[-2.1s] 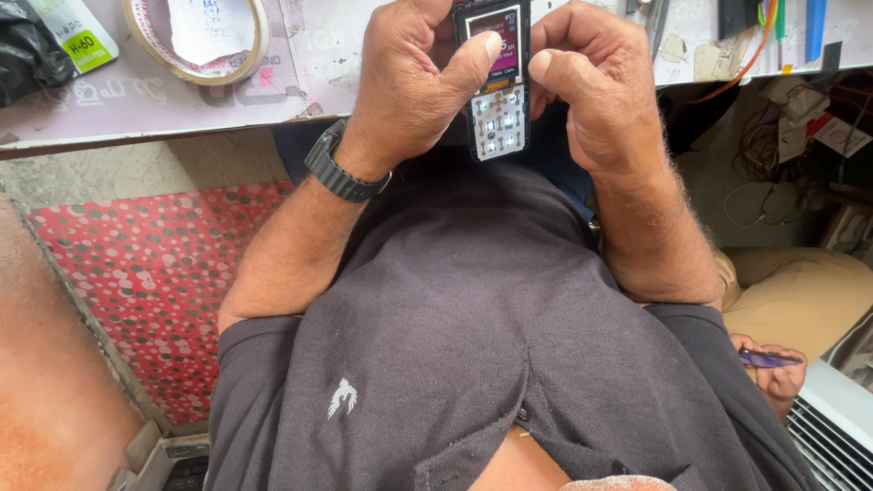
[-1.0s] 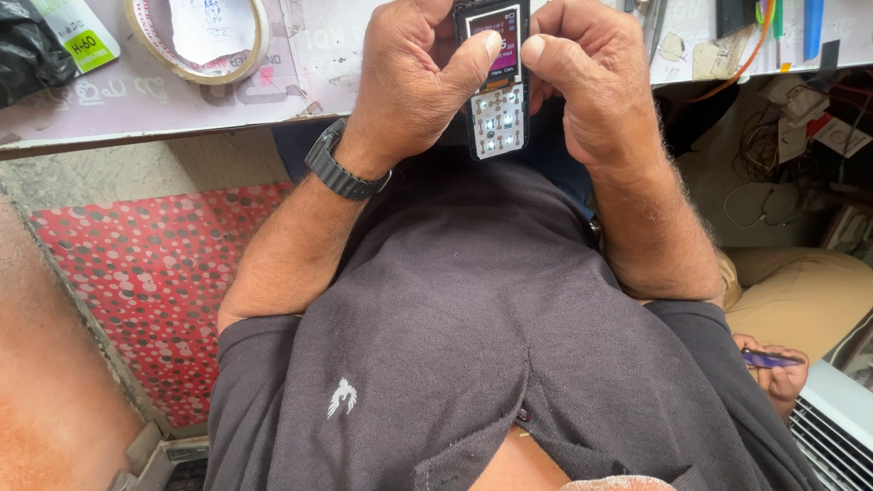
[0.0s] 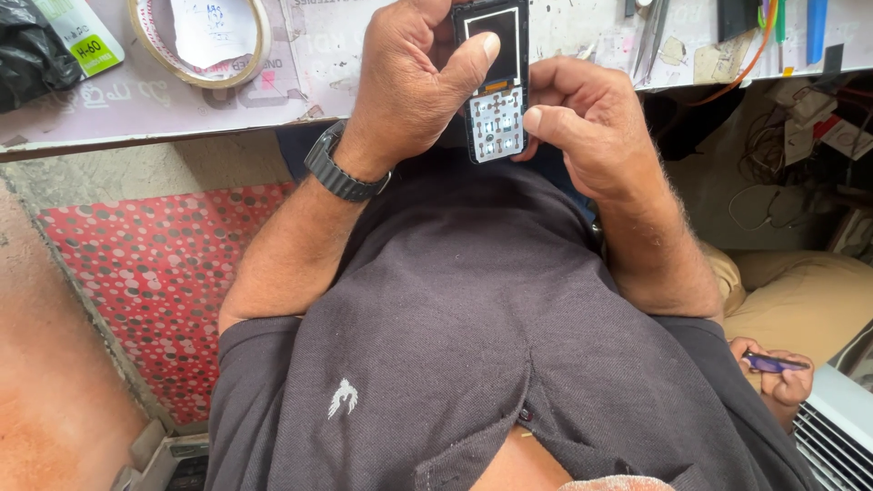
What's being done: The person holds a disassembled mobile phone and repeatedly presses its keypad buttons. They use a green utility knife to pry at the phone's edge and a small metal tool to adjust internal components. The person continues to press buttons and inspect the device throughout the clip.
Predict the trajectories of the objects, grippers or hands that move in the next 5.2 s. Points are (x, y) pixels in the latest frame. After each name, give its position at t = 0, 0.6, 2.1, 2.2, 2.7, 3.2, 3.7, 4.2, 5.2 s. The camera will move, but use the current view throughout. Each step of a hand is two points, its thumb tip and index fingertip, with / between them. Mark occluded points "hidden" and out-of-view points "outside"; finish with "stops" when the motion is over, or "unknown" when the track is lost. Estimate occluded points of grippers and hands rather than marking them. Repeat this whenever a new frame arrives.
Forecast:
disassembled keypad phone: (494, 82) (503, 62) (492, 71) (491, 70) (497, 70) (498, 79) (499, 82) (496, 87) (507, 95)
left hand: (489, 42)/(497, 18) (483, 8)/(506, 9) (483, 14)/(484, 26) (486, 11)/(484, 27) (492, 13)/(489, 25) (494, 29)/(498, 27) (498, 31)/(506, 25) (495, 40)/(511, 19) (507, 51)/(521, 32)
right hand: (528, 113)/(507, 86) (537, 102)/(513, 74) (524, 99)/(503, 79) (523, 96)/(504, 80) (525, 95)/(514, 81) (530, 103)/(514, 92) (542, 101)/(506, 82) (554, 16)/(544, 25) (538, 18)/(535, 34)

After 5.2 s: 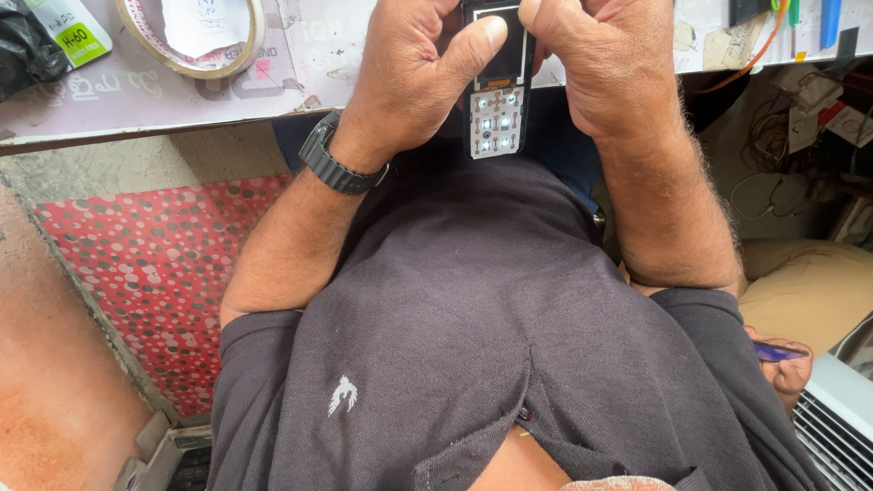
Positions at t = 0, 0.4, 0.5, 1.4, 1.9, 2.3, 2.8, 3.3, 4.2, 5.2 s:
disassembled keypad phone: (498, 79) (500, 74) (501, 79) (512, 100) (516, 95) (518, 91) stops
left hand: (496, 32)/(510, 12) (477, 24)/(492, 29) (476, 30)/(493, 30) (488, 93)/(483, 71) (454, 73)/(450, 67) (457, 103)/(473, 74) (485, 163)/(495, 66) (520, 164)/(513, 56) (489, 171)/(502, 57) (489, 164)/(495, 63)
right hand: outside/(525, 14) (535, 7)/(535, 7) (534, 10)/(535, 15) (552, 51)/(548, 54) unknown

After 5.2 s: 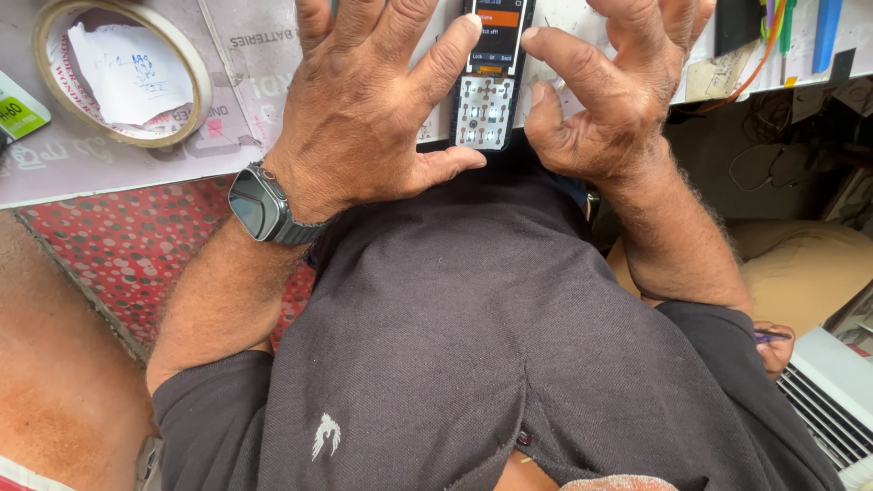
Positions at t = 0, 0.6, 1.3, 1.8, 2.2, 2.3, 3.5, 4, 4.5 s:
left hand: (455, 159)/(454, 40) (467, 158)/(458, 36) (475, 159)/(460, 30) (454, 158)/(448, 44) (479, 161)/(466, 32) (480, 161)/(469, 30) (453, 160)/(450, 45) stops
right hand: (535, 83)/(531, 45) (545, 79)/(544, 50) (544, 82)/(547, 52) outside unknown

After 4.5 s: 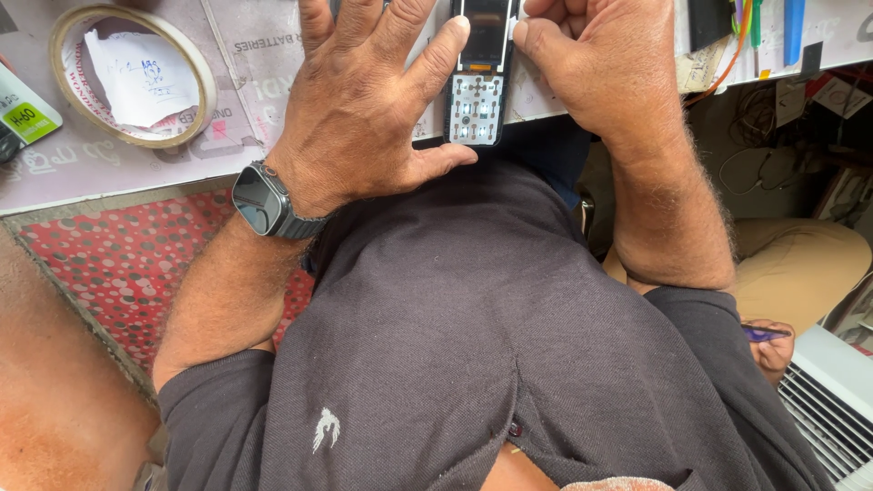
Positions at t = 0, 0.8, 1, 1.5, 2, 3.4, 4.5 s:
left hand: (450, 157)/(442, 45) (449, 156)/(441, 45) (447, 155)/(441, 46) (470, 153)/(452, 38) (449, 151)/(440, 45) (463, 146)/(449, 40) (463, 151)/(441, 39)
right hand: (520, 23)/(524, 15) (534, 23)/(538, 16) (535, 38)/(531, 32) (530, 39)/(524, 24) (521, 21)/(522, 18) (524, 12)/(529, 32) outside

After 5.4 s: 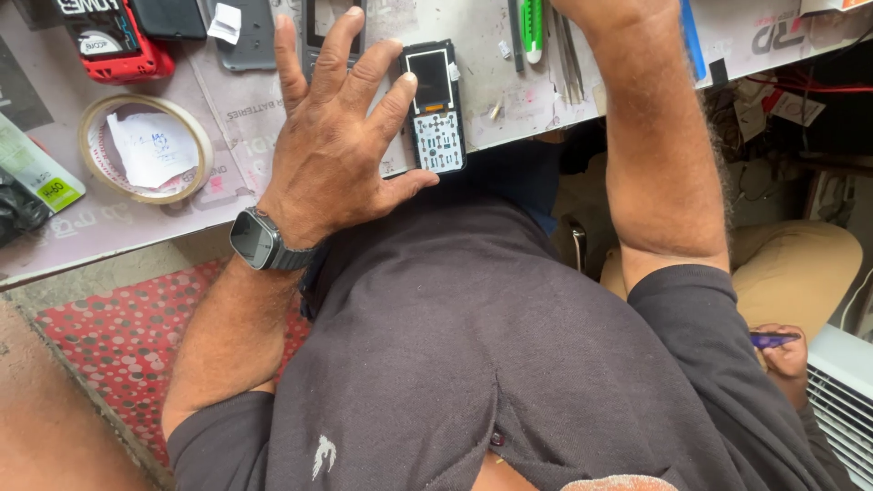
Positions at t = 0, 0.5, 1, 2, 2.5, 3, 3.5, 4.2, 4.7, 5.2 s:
green utility knife: (532, 20) (588, 70) (646, 121) (537, 139) (537, 138) (545, 138) (546, 140) (548, 142) (570, 136) (547, 72)
left hand: (437, 184)/(406, 94) (427, 182)/(406, 93) (426, 181)/(406, 94) (446, 180)/(415, 85) (445, 179)/(416, 84) (442, 179)/(413, 85) (424, 183)/(406, 92) (426, 183)/(404, 93) (422, 185)/(406, 91) (424, 187)/(414, 74)

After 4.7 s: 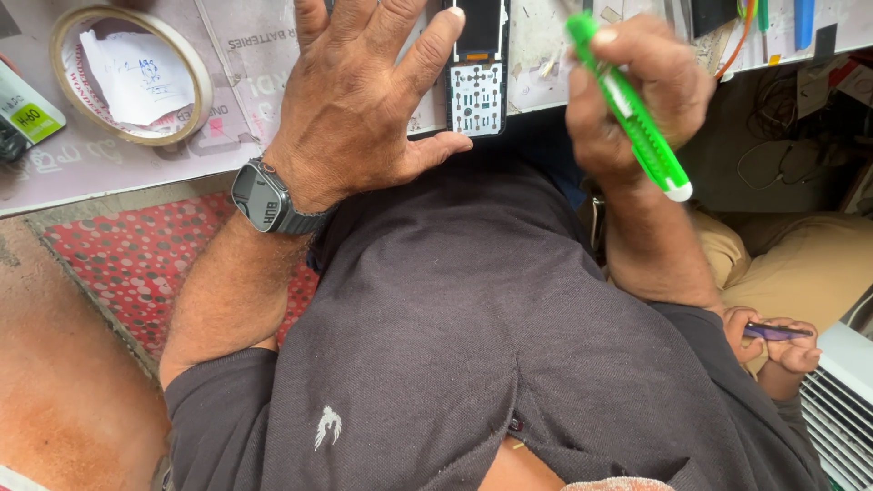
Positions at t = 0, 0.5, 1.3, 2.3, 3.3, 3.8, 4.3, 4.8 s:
green utility knife: (628, 106) (615, 23) (615, 23) hidden hidden hidden hidden hidden
left hand: (446, 145)/(439, 30) (449, 147)/(451, 10) (452, 147)/(450, 17) (447, 145)/(437, 33) (449, 145)/(439, 25) (451, 142)/(437, 32) (453, 142)/(437, 32) (461, 138)/(440, 24)
right hand: (593, 56)/(609, 47) (662, 16)/outside (502, 152)/(510, 93) (513, 133)/(544, 78) (532, 128)/(540, 79) (524, 93)/(531, 28) (518, 91)/(523, 21) (503, 56)/outside

